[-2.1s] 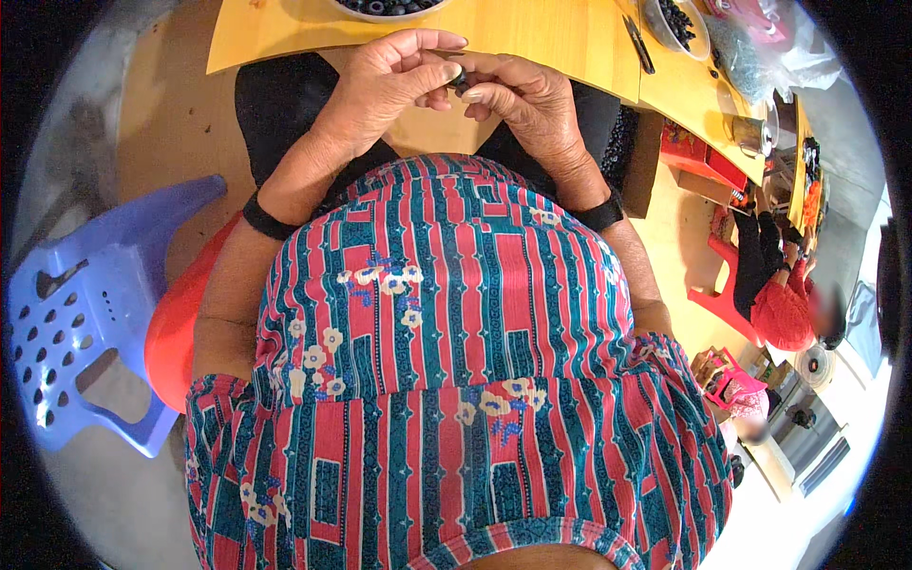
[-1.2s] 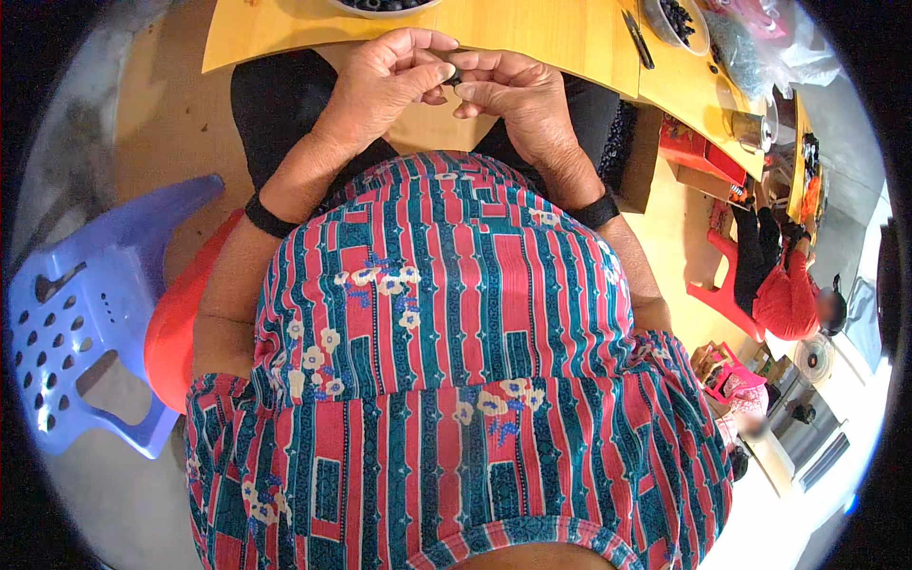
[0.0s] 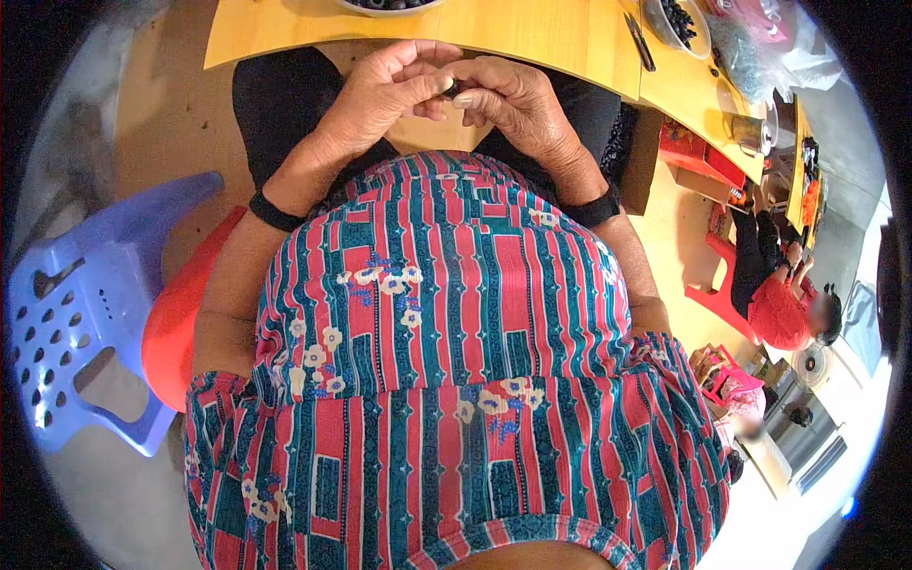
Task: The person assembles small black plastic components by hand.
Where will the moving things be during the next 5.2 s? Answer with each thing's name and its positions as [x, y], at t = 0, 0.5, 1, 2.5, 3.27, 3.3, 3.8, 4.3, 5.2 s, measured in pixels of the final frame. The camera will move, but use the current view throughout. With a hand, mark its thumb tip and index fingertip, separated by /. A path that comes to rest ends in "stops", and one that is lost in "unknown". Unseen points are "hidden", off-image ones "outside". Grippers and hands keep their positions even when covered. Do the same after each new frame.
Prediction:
round black plastic cap: [450, 88] [457, 73] [454, 66] [455, 62] [451, 64] [451, 64] [454, 76] [453, 85] [416, 36]
left hand: [447, 82]/[458, 59] [477, 103]/[467, 54] [476, 86]/[463, 51] [433, 61]/[447, 51] [446, 71]/[448, 52] [447, 70]/[449, 51] [439, 65]/[451, 56] [446, 66]/[461, 64] outside
right hand: [457, 99]/[443, 77] [461, 85]/[457, 62] [461, 74]/[453, 59] [459, 71]/[468, 59] [462, 67]/[456, 59] [462, 67]/[456, 59] [465, 64]/[465, 59] [461, 61]/[464, 53] outside

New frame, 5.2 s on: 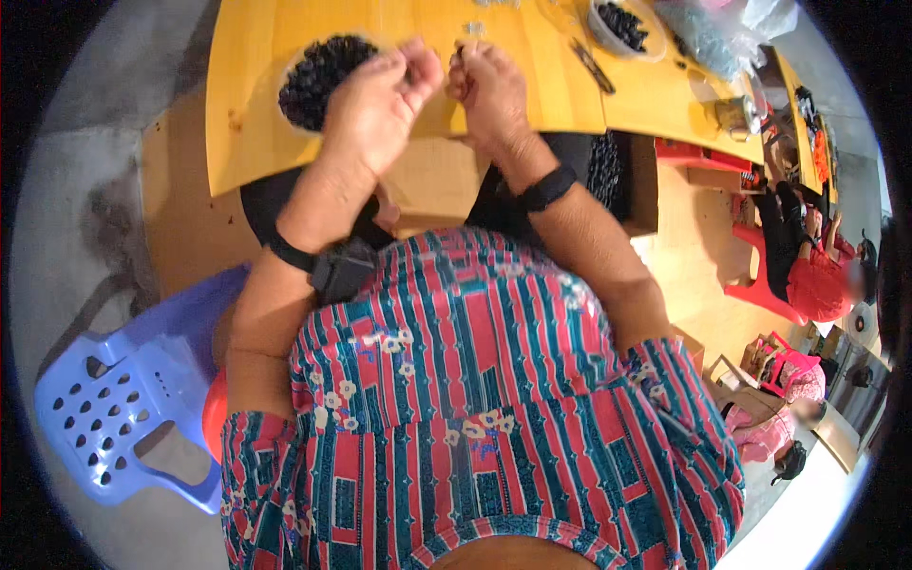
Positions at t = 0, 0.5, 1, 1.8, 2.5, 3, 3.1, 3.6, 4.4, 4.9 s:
round black plastic cap: [388, 137] [351, 118] [393, 144] [420, 143] [421, 151] stops
small black plastic insert: [460, 51] [479, 70] [495, 89] [437, 133] [435, 141] [434, 143] stops
left hand: [393, 56]/[414, 48] [347, 111]/[377, 90] [391, 148]/[397, 132] [416, 151]/[419, 136] [423, 164]/[419, 149] [423, 167]/[418, 154] [423, 167]/[419, 153] [422, 165]/[421, 151] [426, 164]/[426, 152] [423, 163]/[426, 156]
right hand: [468, 48]/[460, 52] [519, 72]/[514, 76] [507, 90]/[495, 88] [452, 133]/[434, 126] [444, 142]/[432, 135] [442, 144]/[430, 137] [443, 143]/[431, 138] [440, 148]/[431, 138] stops

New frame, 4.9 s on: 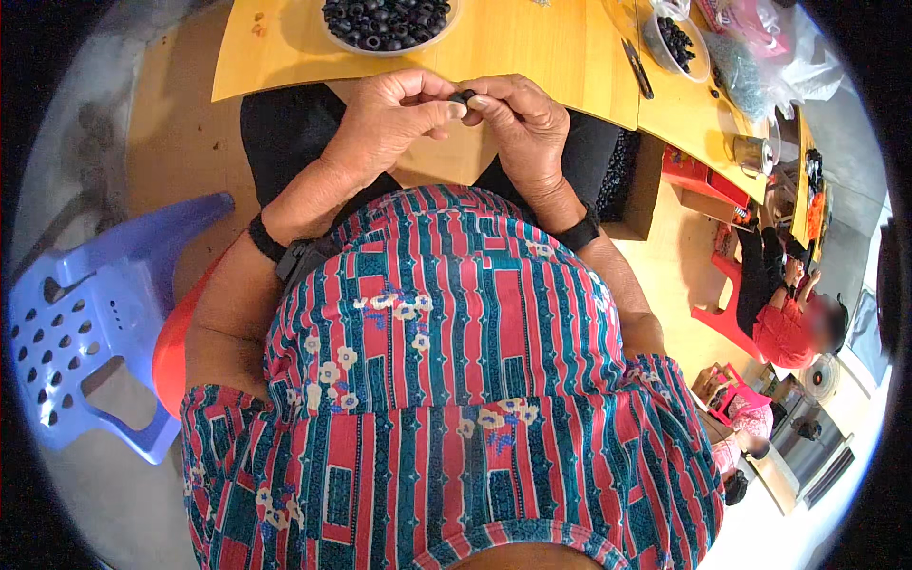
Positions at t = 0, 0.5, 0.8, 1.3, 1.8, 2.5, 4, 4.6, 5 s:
round black plastic cap: [457, 100] [455, 90] [456, 92] [467, 95] [467, 99] [472, 94] [468, 95] [475, 99] [481, 86]
left hand: [456, 107]/[459, 103] [449, 98]/[455, 93] [449, 97]/[456, 99] [446, 83]/[461, 91] [449, 84]/[456, 95] [463, 100]/[464, 101] [457, 96]/[460, 105] [484, 121]/[482, 76] [501, 113]/[495, 66]
right hand: [473, 101]/[469, 90] [456, 114]/[462, 76] [453, 110]/[463, 77] [457, 106]/[468, 74] [460, 110]/[465, 80] [463, 114]/[471, 80] [456, 113]/[470, 78] [466, 110]/[476, 81] [472, 100]/[482, 73]

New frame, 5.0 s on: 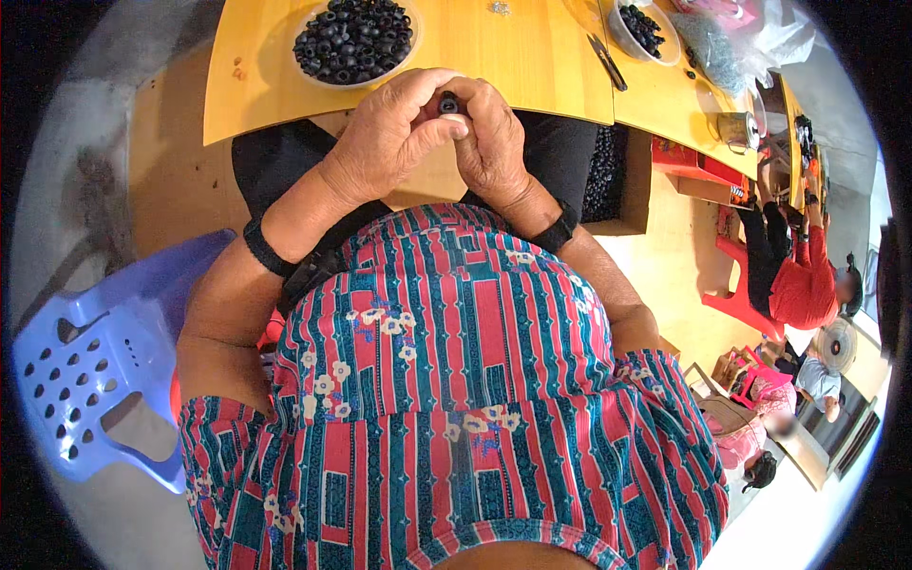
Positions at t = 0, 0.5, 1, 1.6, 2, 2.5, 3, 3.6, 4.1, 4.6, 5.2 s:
left hand: [469, 128]/[460, 82] [478, 121]/[468, 76] [447, 100]/[453, 109] [438, 98]/[442, 105] [434, 98]/[434, 111] [425, 89]/[435, 111] [441, 186]/[443, 190] [426, 196]/[432, 210] [363, 165]/[384, 165] [291, 132]/[309, 123] [270, 131]/[282, 123]
right hand: [443, 118]/[449, 91] [458, 107]/[461, 80] [448, 109]/[461, 77] [457, 98]/[451, 80] [457, 86]/[441, 85] [458, 84]/[437, 89] [440, 154]/[435, 166] [422, 193]/[428, 199] [521, 133]/[518, 131] [518, 58]/[512, 57] [517, 48]/[515, 49]

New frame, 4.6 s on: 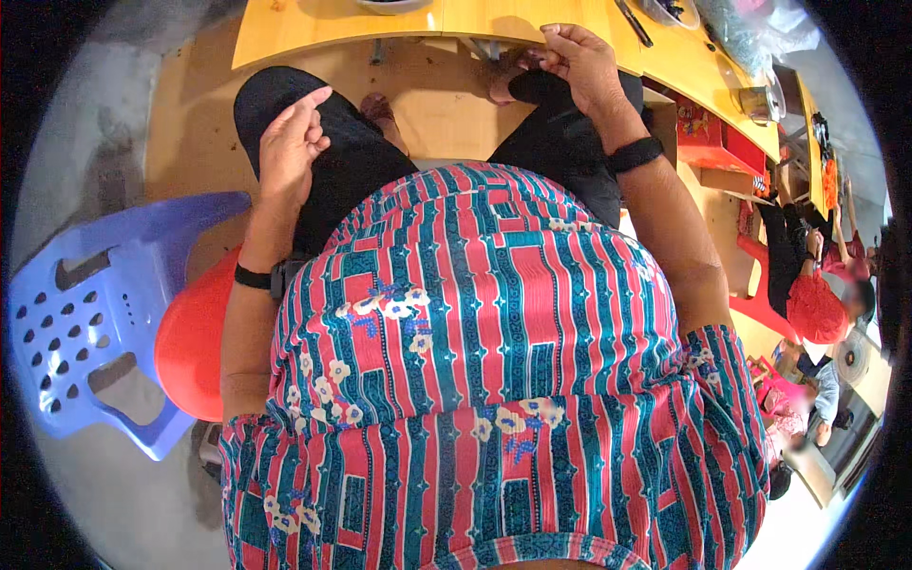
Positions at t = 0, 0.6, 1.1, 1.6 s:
left hand: [311, 101]/[330, 94] [289, 101]/[302, 94] [294, 114]/[305, 104] [288, 130]/[297, 116]
right hand: [546, 35]/[540, 35] [544, 27]/[542, 29] [549, 41]/[550, 45] [522, 58]/[522, 62]

